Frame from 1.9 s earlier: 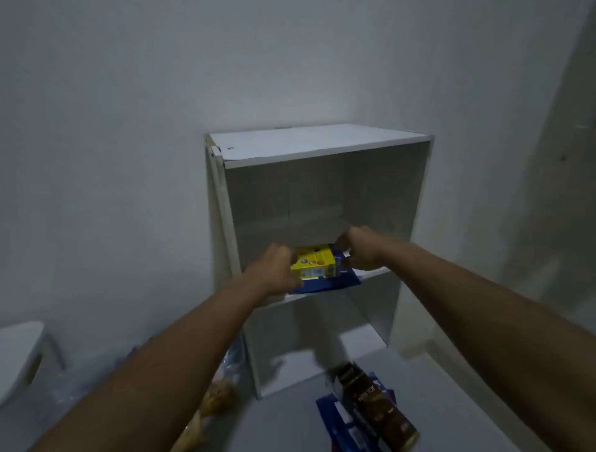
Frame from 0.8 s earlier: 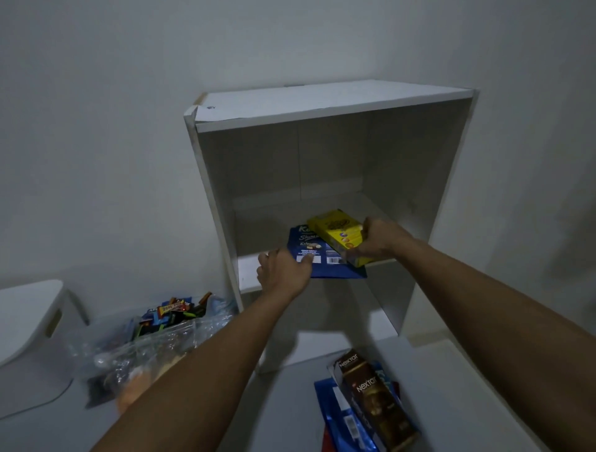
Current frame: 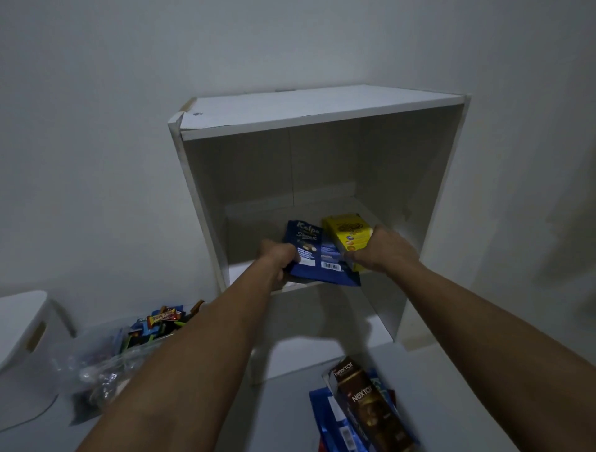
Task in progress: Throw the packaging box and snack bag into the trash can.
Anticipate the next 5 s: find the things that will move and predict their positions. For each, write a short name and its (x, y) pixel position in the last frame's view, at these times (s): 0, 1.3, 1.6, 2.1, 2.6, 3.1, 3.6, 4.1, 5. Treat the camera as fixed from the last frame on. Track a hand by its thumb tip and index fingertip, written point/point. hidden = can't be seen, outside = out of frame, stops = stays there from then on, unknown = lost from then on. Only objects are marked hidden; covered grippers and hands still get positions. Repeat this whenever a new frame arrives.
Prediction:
yellow snack box: (349, 237) (523, 420) outside outside outside stops
blue Kalpa snack bag: (319, 254) (437, 420) outside outside outside outside outside outside hidden
brown Nextar box: (370, 406) (370, 406) (370, 406) (370, 406) (370, 406) (370, 406) (361, 396) (404, 406) outside
bunch of blue and red snack bags: (336, 422) (336, 422) (336, 422) (336, 422) (336, 422) (336, 422) (343, 436) (369, 429) outside
left hand: (303, 264)/(295, 256) (399, 445)/(402, 437) outside outside outside outside (327, 429)/(326, 422) (360, 432)/(356, 418) outside
right hand: (341, 255)/(373, 238) outside outside outside outside outside (358, 451)/(384, 405) (395, 447)/(428, 425) outside

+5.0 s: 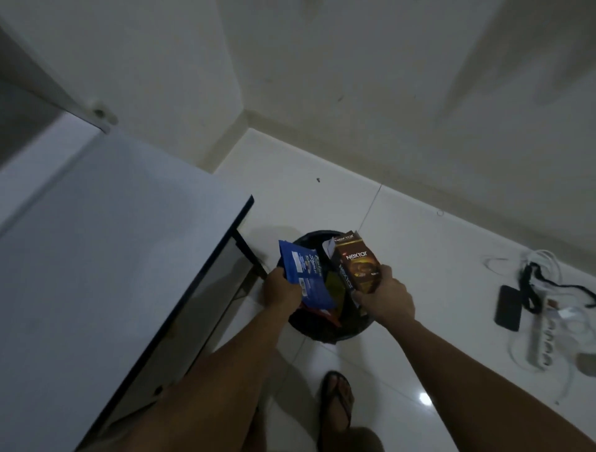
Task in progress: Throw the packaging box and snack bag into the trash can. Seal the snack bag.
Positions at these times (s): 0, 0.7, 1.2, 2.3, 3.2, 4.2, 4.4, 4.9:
brown Nextar box: (355, 264) (332, 296) (332, 296) hidden hidden hidden hidden hidden
bunch of blue and red snack bags: (308, 279) (312, 294) (312, 294) hidden hidden hidden hidden hidden
left hand: (297, 281)/(296, 281) (304, 273)/(283, 273) (64, 289)/(55, 257) unknown
right hand: (353, 292)/(377, 271) (342, 262)/(365, 247) (131, 255)/(168, 175) unknown

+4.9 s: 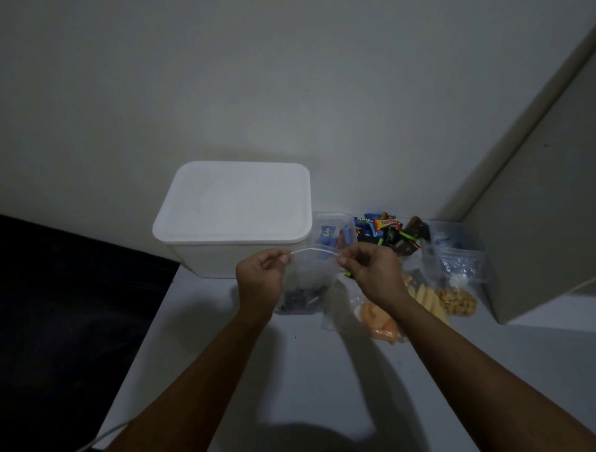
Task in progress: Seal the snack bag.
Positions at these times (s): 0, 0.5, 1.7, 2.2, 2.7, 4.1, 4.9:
zip bag of dark cookies: (307, 282) (311, 276) (309, 278) (307, 281) (306, 276) (288, 289) (284, 290)
left hand: (286, 259)/(287, 253) (293, 249)/(292, 248) (309, 252)/(307, 249) (312, 255)/(311, 251) (298, 250)/(296, 246) (274, 265)/(268, 255) (275, 271)/(263, 248)
right hand: (342, 260)/(339, 258) (345, 247)/(344, 249) (325, 253)/(326, 253) (324, 255)/(323, 257) (329, 253)/(330, 249) (309, 265)/(308, 268) (305, 260)/(312, 250)

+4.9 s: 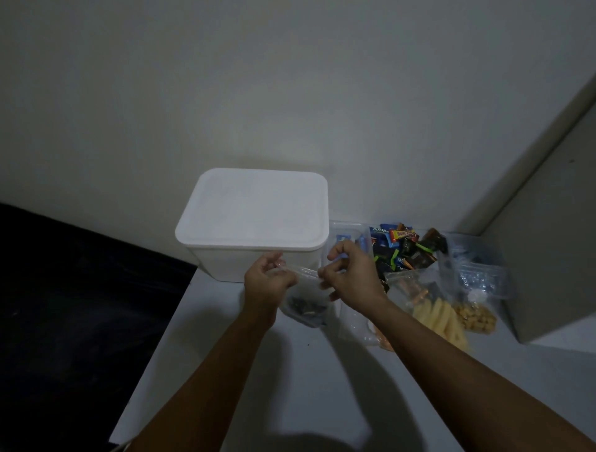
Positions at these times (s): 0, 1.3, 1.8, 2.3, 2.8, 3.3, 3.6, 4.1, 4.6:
zip bag of dark cookies: (305, 297) (297, 282) stops
zip bag of orange snacks: (367, 331) (376, 318) (389, 309) (391, 314) (386, 306) (385, 300) (382, 283) stops
left hand: (292, 278)/(281, 255) (352, 323)/(355, 322) (377, 313)/(377, 308) (361, 300)/(365, 299) (350, 269)/(353, 269) (354, 260)/(355, 261) (356, 261)/(358, 261) (353, 255)/(355, 254) (365, 258)/(363, 253)
right hand: (322, 268)/(330, 259) (380, 337)/(383, 322) (380, 290)/(377, 293) (380, 295)/(372, 292) (380, 281)/(377, 269) (369, 267)/(374, 244) (368, 264)/(377, 241) (376, 261)/(385, 243) (377, 258)/(389, 234)

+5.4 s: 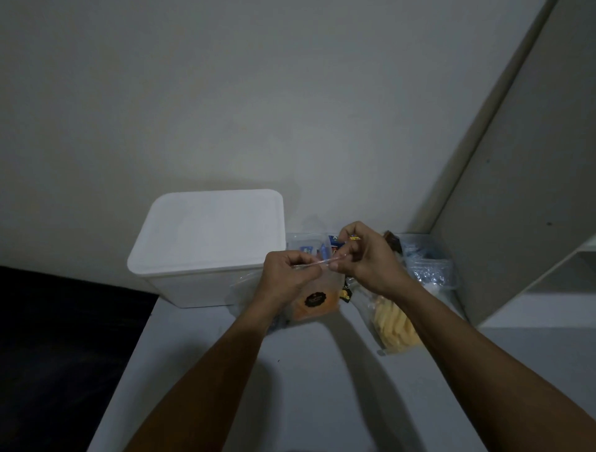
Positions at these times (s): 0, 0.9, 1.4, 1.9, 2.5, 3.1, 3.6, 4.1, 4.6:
zip bag of orange snacks: (315, 293) (326, 285) (321, 276) (317, 281) (299, 310) (272, 321) (280, 328) stops
zip bag of yellow snack sticks: (395, 324) (395, 324) (395, 324) (395, 324) (395, 324) (395, 324) (391, 307) (400, 306) (394, 297)
left hand: (322, 267)/(322, 265) (315, 264)/(315, 260) (309, 248)/(309, 269) (311, 265)/(318, 267) (274, 301)/(274, 299) (244, 314)/(230, 297) (352, 307)/(341, 296) (381, 314)/(359, 298) (351, 296)/(340, 284)
right hand: (330, 267)/(339, 244) (326, 266)/(332, 239) (332, 263)/(337, 235) (327, 264)/(326, 266) (306, 282)/(316, 292) (300, 286)/(295, 278) (386, 291)/(389, 285) (392, 296)/(396, 301) (382, 286)/(377, 282)

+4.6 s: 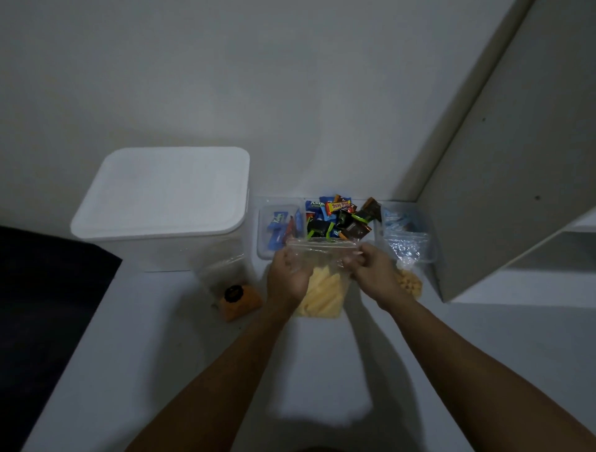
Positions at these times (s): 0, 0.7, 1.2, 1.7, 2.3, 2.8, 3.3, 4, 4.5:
zip bag of yellow snack sticks: (321, 281) (229, 291) (128, 288) (86, 274) (77, 291) (87, 293) (62, 293) (95, 293) (82, 290)
left hand: (311, 268)/(302, 255) (269, 225)/(271, 223) (253, 209)/(253, 205) (254, 202)/(253, 196) (265, 205)/(264, 202) (269, 209)/(267, 204) (259, 202)/(259, 201) (259, 205)/(255, 201) (243, 196)/(245, 200)
right hand: (347, 258)/(342, 254) (330, 225)/(328, 223) (313, 210)/(312, 212) (299, 206)/(302, 209) (291, 210)/(293, 210) (290, 211)/(288, 212) (279, 210)/(282, 208) (297, 212)/(302, 213) (298, 213)/(303, 212)

